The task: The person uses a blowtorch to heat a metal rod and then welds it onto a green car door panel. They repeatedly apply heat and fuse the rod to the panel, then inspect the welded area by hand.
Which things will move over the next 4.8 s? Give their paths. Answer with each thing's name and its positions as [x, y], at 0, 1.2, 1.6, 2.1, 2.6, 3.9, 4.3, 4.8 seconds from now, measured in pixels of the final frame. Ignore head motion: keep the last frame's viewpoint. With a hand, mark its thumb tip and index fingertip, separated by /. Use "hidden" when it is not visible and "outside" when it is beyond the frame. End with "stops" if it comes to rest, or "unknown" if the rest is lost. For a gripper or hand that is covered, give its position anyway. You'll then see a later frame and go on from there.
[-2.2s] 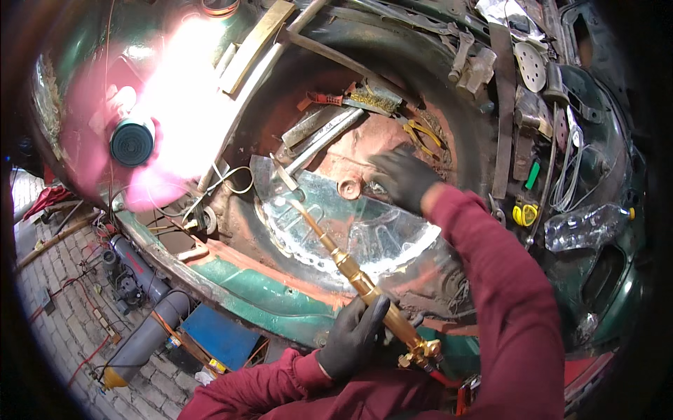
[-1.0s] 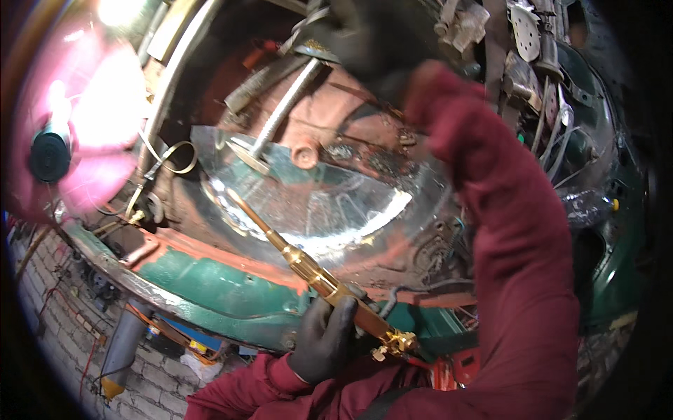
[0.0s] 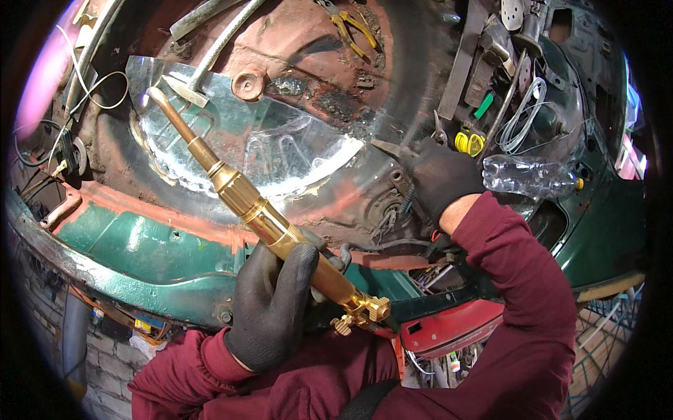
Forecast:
brass gas welding torch: [268, 224] [267, 220] [269, 216] [272, 216] [295, 225] [495, 243] [476, 231] [490, 236]
flat steel bar: [400, 153] [384, 153] [385, 142] [442, 171] [449, 216] [444, 213] stops
left hand: [301, 243]/[318, 245] [308, 244]/[319, 246] [309, 247]/[318, 247] [306, 246]/[316, 245] [308, 227]/[313, 230] [355, 209]/[341, 171] [348, 172]/[334, 145] [476, 163]/[498, 151]
right hand: [422, 171]/[418, 161] [406, 178]/[399, 164] [405, 161]/[400, 140] [459, 217]/[472, 195] [462, 239]/[474, 215] [472, 314]/[465, 285] [465, 314]/[454, 274] [471, 318]/[459, 276]

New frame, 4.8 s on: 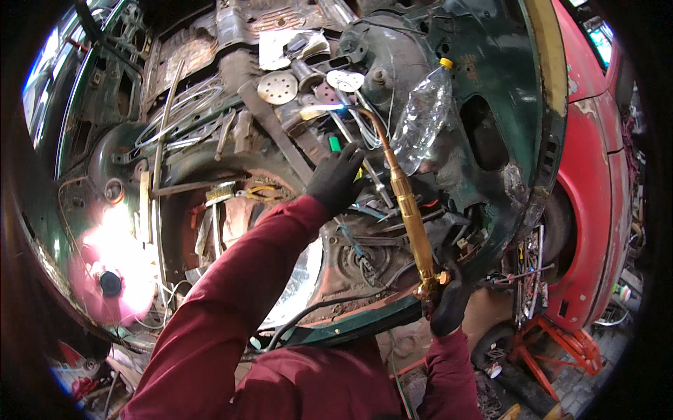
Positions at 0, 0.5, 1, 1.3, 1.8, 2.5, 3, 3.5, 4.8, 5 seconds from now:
brass gas welding torch: [408, 208] [409, 210] [438, 214] [433, 207] [411, 212] [347, 239] [356, 261] [353, 268] [333, 266] [330, 267]
coil of silver filler wire: [367, 126] [368, 114] [332, 139] [247, 206] [234, 249] [232, 279] [236, 282] [237, 285] [248, 282] [249, 279]
left hand: [359, 181]/[361, 157] [376, 139]/[385, 127] [340, 160]/[340, 123] [227, 198]/[239, 177] [237, 255]/[246, 258] [232, 290]/[239, 287] [233, 295]/[243, 289] [233, 296]/[244, 292] [245, 289]/[257, 287] [244, 287]/[258, 287]
right hand: [459, 281]/[441, 255] [462, 292]/[444, 258] [462, 285]/[445, 264] [466, 278]/[444, 260] [456, 291]/[442, 264] [394, 322]/[395, 298] [392, 326]/[407, 314] [383, 328]/[397, 322] [346, 302]/[356, 294] [339, 297]/[351, 292]

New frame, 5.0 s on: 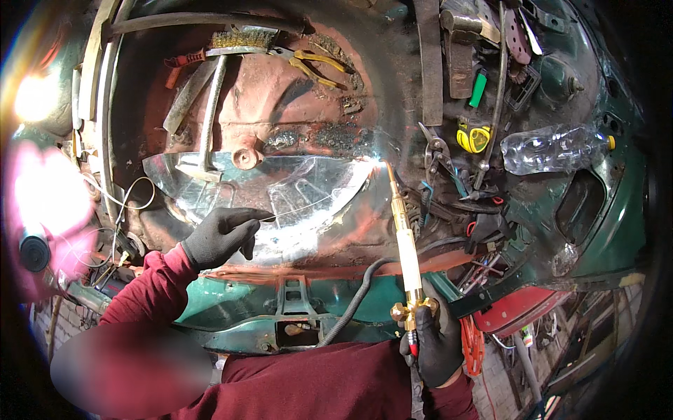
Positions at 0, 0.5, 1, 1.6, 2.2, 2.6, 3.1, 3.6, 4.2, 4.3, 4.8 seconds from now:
brass gas welding torch: [406, 245] [402, 236] [401, 235] [402, 235] [404, 236] [403, 237] [407, 236] [423, 247] [430, 248] [436, 250] [481, 247]
coil of silver filler wire: [269, 217] [270, 220] [269, 221] [267, 224] [269, 224] [266, 225] [259, 227] [225, 206] [180, 86] [200, 98] [194, 111]
left hand: [255, 222]/[271, 219] [260, 223]/[273, 220] [258, 222]/[272, 218] [253, 224]/[267, 220] [255, 223]/[271, 220] [254, 225]/[265, 222] [247, 228]/[261, 223] [217, 223]/[226, 199] [192, 91]/[186, 59] [203, 97]/[188, 60] [362, 234]/[369, 219]
right hand: [424, 306]/[419, 285] [419, 296]/[416, 276] [419, 295]/[417, 273] [426, 297]/[421, 278] [426, 298]/[422, 280] [426, 298]/[420, 280] [435, 305]/[427, 283] [450, 326]/[441, 304] [458, 329]/[438, 303] [466, 337]/[444, 305] [491, 348]/[471, 308]

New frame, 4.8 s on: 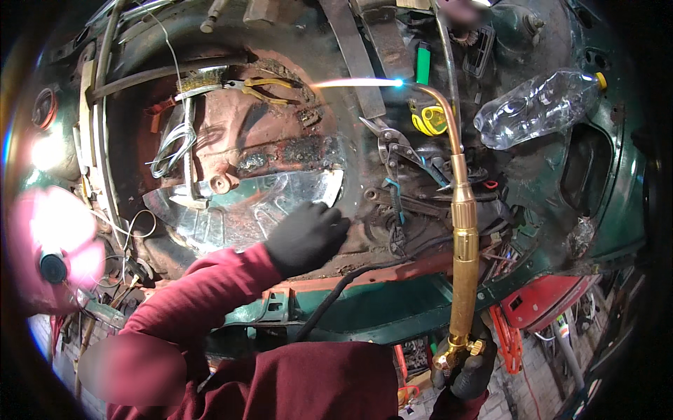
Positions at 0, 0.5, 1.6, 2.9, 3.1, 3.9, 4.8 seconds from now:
brass gas welding torch: [465, 241] [481, 229] [488, 276] [435, 243] [419, 242] [410, 247] [385, 244]
flat steel bar: hidden hidden hidden [295, 216] [304, 196] [309, 196] [308, 189]
left hand: [337, 241]/[342, 226] [316, 225]/[311, 219] [464, 206]/[463, 198] [302, 250]/[306, 235] [302, 237]/[316, 215] [298, 216]/[306, 199] [298, 209]/[307, 196]
right hand: [479, 361]/[464, 313] [486, 359]/[473, 313] [468, 387]/[450, 330] [451, 359]/[457, 312] [444, 355]/[449, 310] [431, 345]/[441, 305] [404, 313]/[409, 289]

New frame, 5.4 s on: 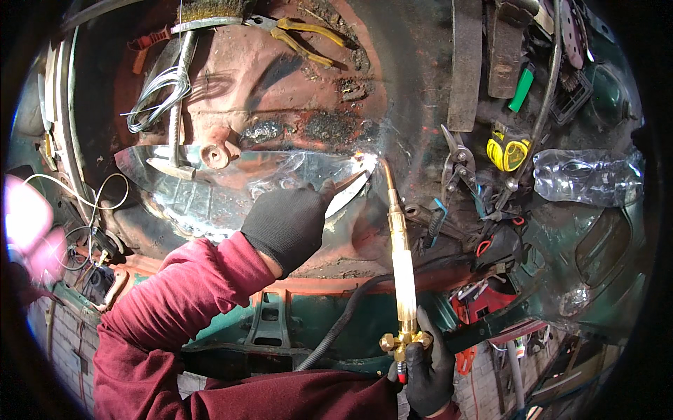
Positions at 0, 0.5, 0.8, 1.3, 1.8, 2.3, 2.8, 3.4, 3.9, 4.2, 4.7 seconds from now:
brass gas welding torch: [402, 262] [402, 264] [401, 264] [401, 264] [414, 261] [423, 273] [434, 278] [439, 284] hidden hidden hidden
flat steel bar: [336, 187] [337, 187] [337, 187] [336, 188] [337, 187] [337, 186] [338, 188] [337, 189] [337, 189] [332, 190] [324, 194]
right hand: [414, 343]/[416, 312] [416, 346]/[417, 315] [416, 345]/[416, 314] [416, 344]/[416, 313] [428, 364]/[425, 327] [438, 383]/[429, 338] [439, 384]/[427, 336] [443, 386]/[423, 349] unknown

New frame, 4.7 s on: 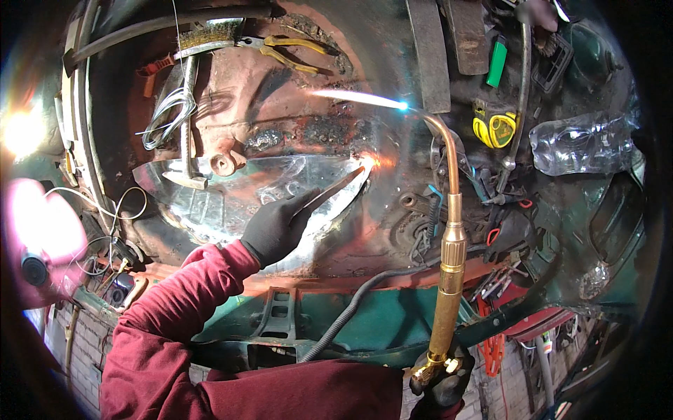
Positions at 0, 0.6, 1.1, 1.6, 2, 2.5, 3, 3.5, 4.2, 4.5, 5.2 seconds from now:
brass gas welding torch: hidden [451, 276] [453, 274] [452, 275] [446, 279] [418, 256] [404, 248] [402, 247] [405, 251] [417, 259] [450, 245]
flat steel bar: [326, 194] [322, 186] [331, 187] [322, 188] [328, 187] [325, 190] [327, 195] [327, 192] [329, 188] [302, 187] [183, 180]
left hand: [306, 214]/[317, 192] [301, 206]/[312, 180] [303, 208]/[314, 185] [300, 211]/[310, 188] [308, 209]/[315, 186] [302, 219]/[309, 194] [303, 228]/[309, 199] [304, 224]/[310, 195] [307, 218]/[314, 188] [283, 217]/[284, 199] [247, 198]/[235, 185]

